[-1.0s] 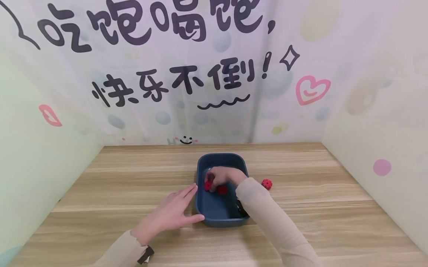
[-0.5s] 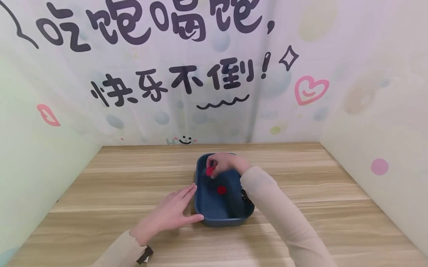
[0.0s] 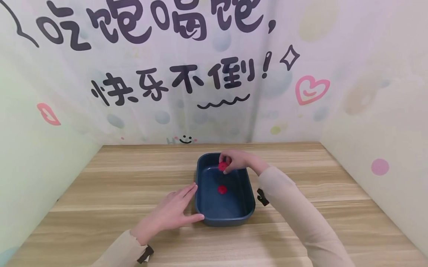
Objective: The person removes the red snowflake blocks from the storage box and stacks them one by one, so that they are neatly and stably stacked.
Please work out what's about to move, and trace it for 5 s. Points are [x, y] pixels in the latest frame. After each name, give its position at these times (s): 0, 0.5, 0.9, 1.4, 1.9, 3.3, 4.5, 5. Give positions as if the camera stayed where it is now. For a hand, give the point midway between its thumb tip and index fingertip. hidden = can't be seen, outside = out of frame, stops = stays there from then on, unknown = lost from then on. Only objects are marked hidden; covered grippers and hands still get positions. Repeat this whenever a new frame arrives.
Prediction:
red snowflake block: [223, 166] [239, 160] [254, 163] [266, 171] [269, 180] stops
right hand: [222, 168] [237, 163] [253, 165] [265, 173] [267, 181] [266, 184] [267, 179] [259, 161]

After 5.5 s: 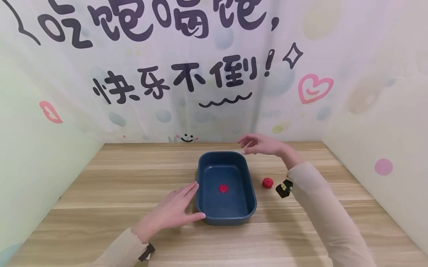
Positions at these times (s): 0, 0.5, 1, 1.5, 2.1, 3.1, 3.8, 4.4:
right hand: [239, 148] [221, 151] [214, 168] [220, 183] stops

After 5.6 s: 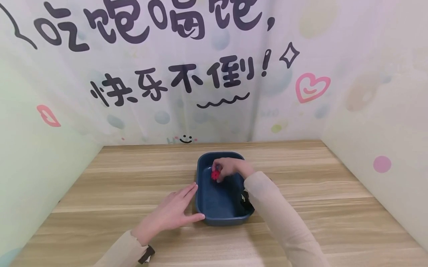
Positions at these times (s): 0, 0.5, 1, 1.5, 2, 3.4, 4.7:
red snowflake block: [215, 175] [223, 163] [235, 161] [249, 163] [261, 166] [269, 179] hidden
right hand: [215, 176] [222, 165] [234, 163] [248, 165] [261, 168] [268, 181] unknown

